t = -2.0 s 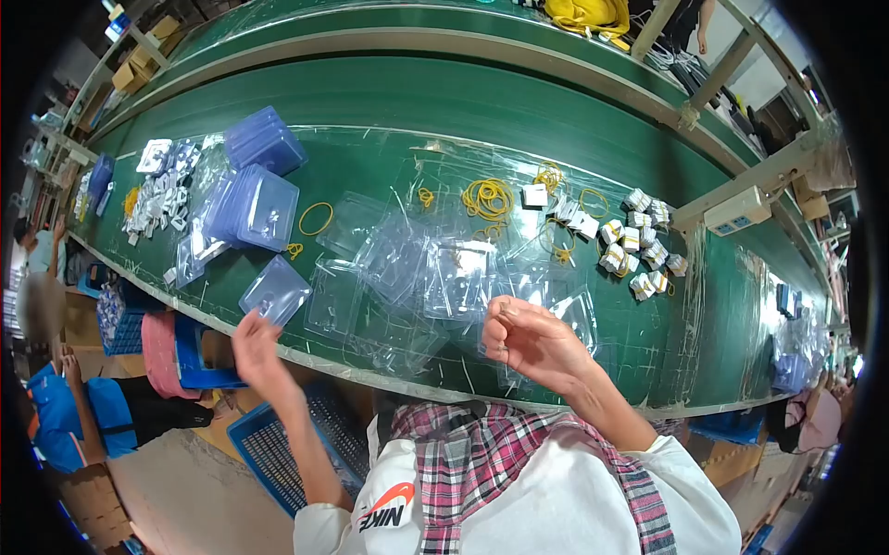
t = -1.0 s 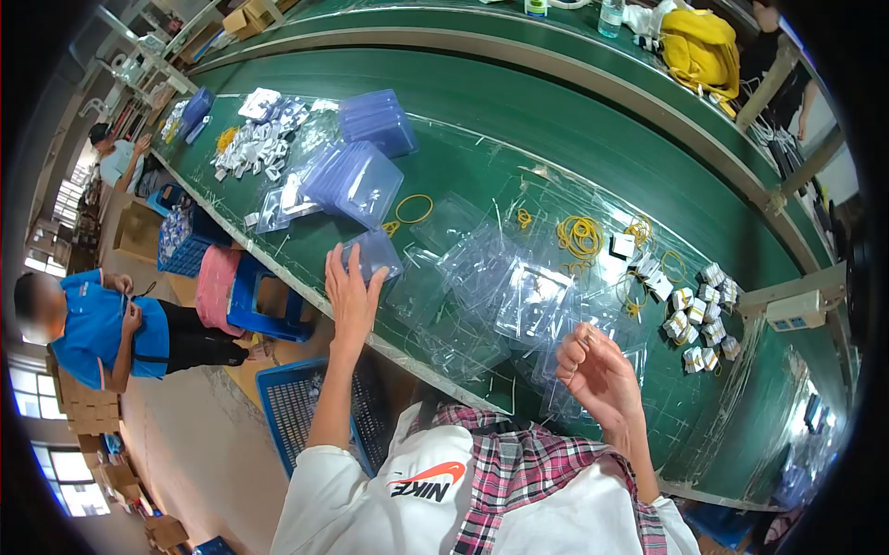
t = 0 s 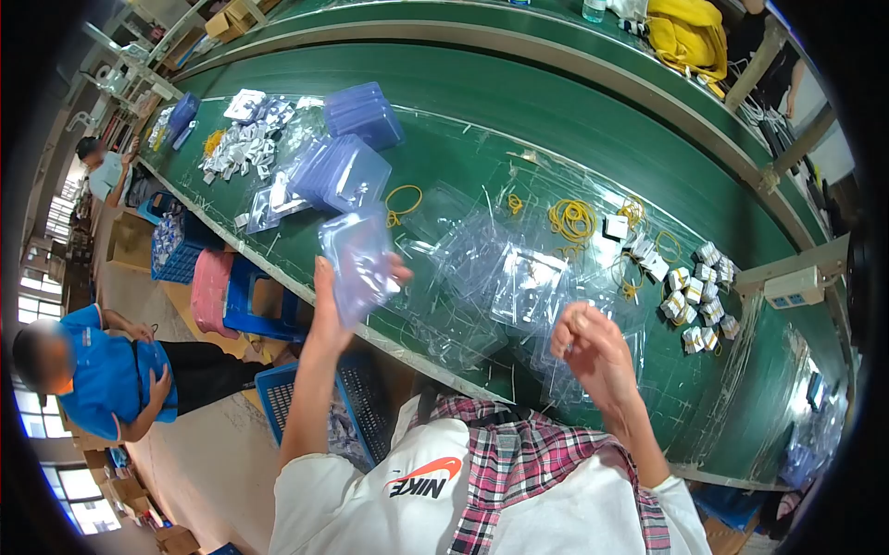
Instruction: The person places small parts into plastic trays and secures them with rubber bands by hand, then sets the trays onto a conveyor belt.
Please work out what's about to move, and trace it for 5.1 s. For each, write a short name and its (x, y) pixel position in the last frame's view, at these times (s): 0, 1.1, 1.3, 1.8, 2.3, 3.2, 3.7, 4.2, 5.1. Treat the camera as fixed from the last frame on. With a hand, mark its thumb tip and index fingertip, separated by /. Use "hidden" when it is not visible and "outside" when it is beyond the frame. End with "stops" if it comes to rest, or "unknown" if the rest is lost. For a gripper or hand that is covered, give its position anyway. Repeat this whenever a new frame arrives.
stack of clear plastic trays: (358, 264) (601, 323) (607, 316) (668, 247) (626, 232) (579, 197) (588, 210) (487, 248) (536, 266)
left hand: (309, 254)/(381, 238) (449, 251)/(443, 226) (437, 235)/(471, 231) (455, 220)/(513, 233) (476, 236)/(534, 245) (431, 219)/(492, 219) (457, 234)/(515, 235) (459, 234)/(524, 237) (476, 252)/(534, 257)
right hand: (580, 316)/(565, 322) (505, 277)/(516, 234) (510, 272)/(521, 245) (604, 212)/(589, 226) (539, 245)/(536, 213) (581, 217)/(577, 213) (522, 261)/(518, 214) (574, 224)/(575, 218) (536, 261)/(537, 237)

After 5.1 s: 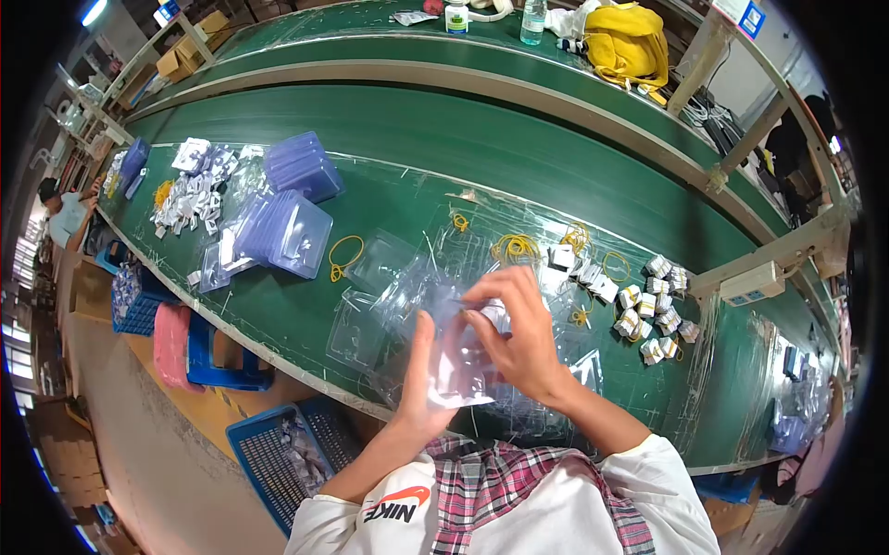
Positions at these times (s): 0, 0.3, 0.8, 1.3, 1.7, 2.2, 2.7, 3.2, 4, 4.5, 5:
stack of clear plastic trays: (461, 350) (438, 332) (462, 355) (432, 330) (463, 355) (456, 348) (462, 289) hidden hidden hidden hidden
stack of clear plastic trays: (214, 268) (214, 268) (214, 268) (214, 268) (214, 268) (214, 268) (214, 268) (214, 268) (180, 287) (472, 389) (471, 370)
left hand: (416, 312)/(476, 305) (377, 301)/(436, 280) (416, 313)/(477, 303) (370, 303)/(430, 274) (417, 313)/(483, 303) (407, 304)/(474, 290) (478, 312)/(446, 249) (220, 289)/(210, 279) (177, 321)/(179, 310) (437, 402)/(488, 382) (426, 325)/(484, 321)
right hand: (476, 314)/(474, 292) (518, 281)/(512, 265) (475, 318)/(460, 283) (519, 295)/(509, 281) (476, 320)/(461, 282) (515, 298)/(506, 292) (508, 307)/(503, 288) (537, 287)/(526, 275) (488, 332)/(471, 323) (479, 380)/(477, 332) (495, 339)/(478, 306)

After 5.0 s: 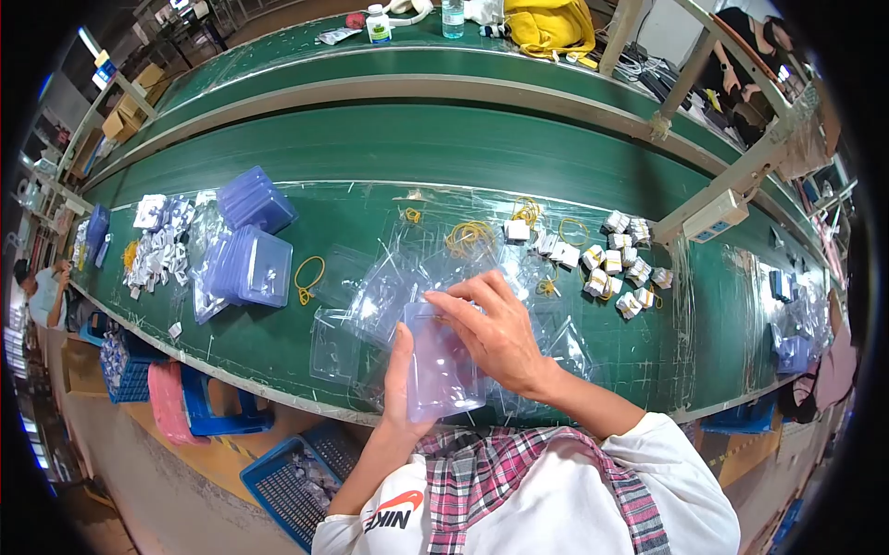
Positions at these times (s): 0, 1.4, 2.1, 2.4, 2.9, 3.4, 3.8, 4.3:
stack of clear plastic trays: (444, 358) (452, 352) (449, 357) (458, 357) (461, 361) (419, 345) (443, 360) (426, 351)
left hand: (388, 323)/(446, 308) (398, 303)/(453, 288) (419, 306)/(468, 297) (425, 310)/(472, 299) (414, 310)/(468, 308) (359, 312)/(415, 273) (402, 304)/(456, 291) (370, 303)/(427, 281)
right hand: (458, 323)/(432, 294) (478, 287)/(468, 247) (465, 314)/(445, 281) (471, 321)/(449, 284) (467, 315)/(463, 312) (477, 280)/(474, 249) (453, 328)/(439, 287) (485, 277)/(470, 276)

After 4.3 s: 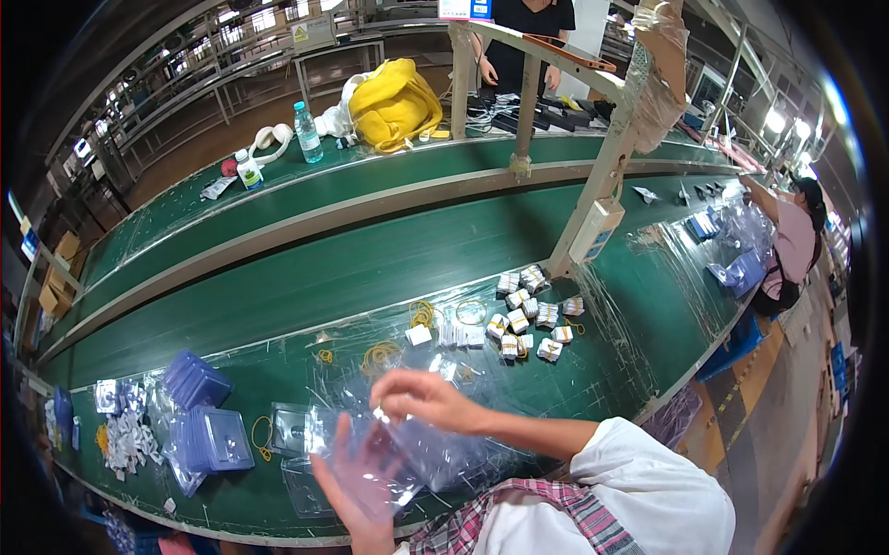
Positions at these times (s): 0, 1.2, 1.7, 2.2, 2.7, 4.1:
stack of clear plastic trays: (371, 475) (365, 472) (392, 481) (388, 485) (403, 466) (349, 422)
left hand: (307, 456)/(348, 420) (295, 457)/(344, 421) (308, 453)/(388, 419) (321, 452)/(394, 423) (324, 451)/(389, 405) (372, 419)/(331, 379)
right hand: (385, 406)/(374, 409) (391, 408)/(384, 410) (378, 444)/(349, 430) (390, 451)/(371, 438) (439, 382)/(426, 371) (416, 411)/(408, 402)

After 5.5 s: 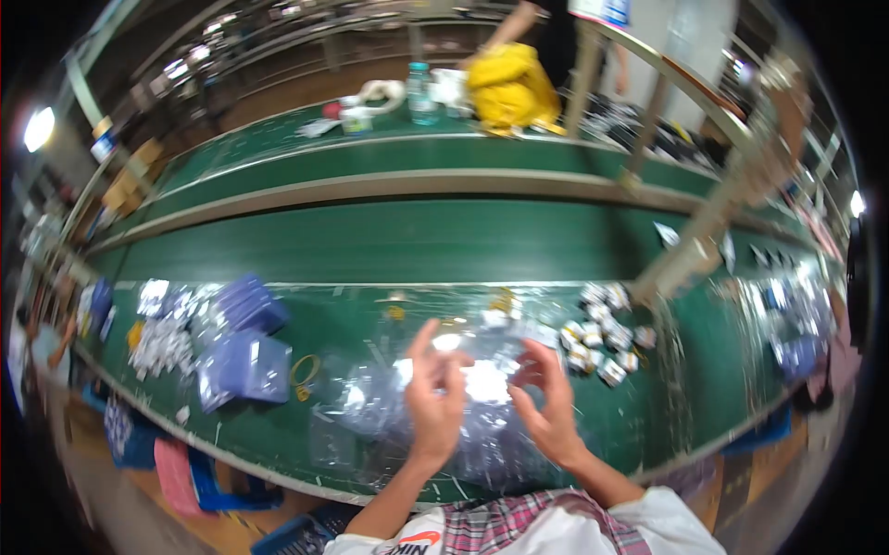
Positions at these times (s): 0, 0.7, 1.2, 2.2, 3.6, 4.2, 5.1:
clear plastic tray: (486, 355) (343, 328) (337, 309) (424, 325) (554, 324) (585, 220) (568, 223)
left hand: (458, 362)/(430, 324) (425, 309)/(397, 270) (409, 301)/(393, 265) (192, 364)/(183, 354) (325, 353)/(312, 334) (368, 351)/(333, 315) (364, 351)/(335, 314)
right hand: (510, 393)/(526, 343) (481, 338)/(492, 294) (466, 335)/(477, 293) (502, 320)/(497, 303) (553, 327)/(543, 313) (603, 227)/(603, 220) (575, 217)/(582, 214)

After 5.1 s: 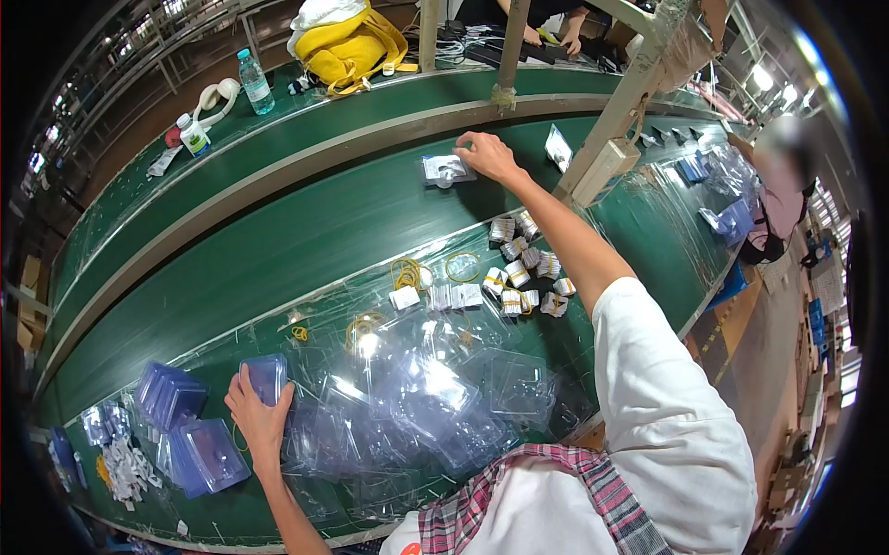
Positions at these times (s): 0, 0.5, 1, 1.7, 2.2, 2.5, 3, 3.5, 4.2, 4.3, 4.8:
stack of clear plastic trays: (264, 382) (262, 381) (263, 381) (250, 391) (240, 395) (223, 394) (330, 350) (361, 334) (354, 337) (356, 335) (364, 337)
clear plastic tray: (449, 164) (433, 172) (419, 182) (291, 244) stops
clear plastic tray: hidden hidden hidden hidden hidden hidden hidden hidden (427, 193) (442, 183) (429, 183)
left hand: (289, 392)/(243, 366) (289, 394)/(239, 368) (287, 390)/(241, 363) (264, 391)/(216, 378) (240, 387)/(206, 375) (193, 405)/(210, 358) (265, 338)/(328, 302) (296, 312)/(347, 289) (298, 316)/(351, 282) (297, 317)/(349, 281) (304, 314)/(361, 281)
right hand: (456, 153)/(462, 146) (423, 152)/(428, 147) (408, 171)/(402, 157) (371, 232)/(362, 229) (342, 298)/(332, 293) (318, 317)/(297, 306) (352, 318)/(313, 289) (376, 304)/(355, 282) (444, 176)/(441, 171) (459, 167)/(458, 163) (444, 164)/(449, 158)

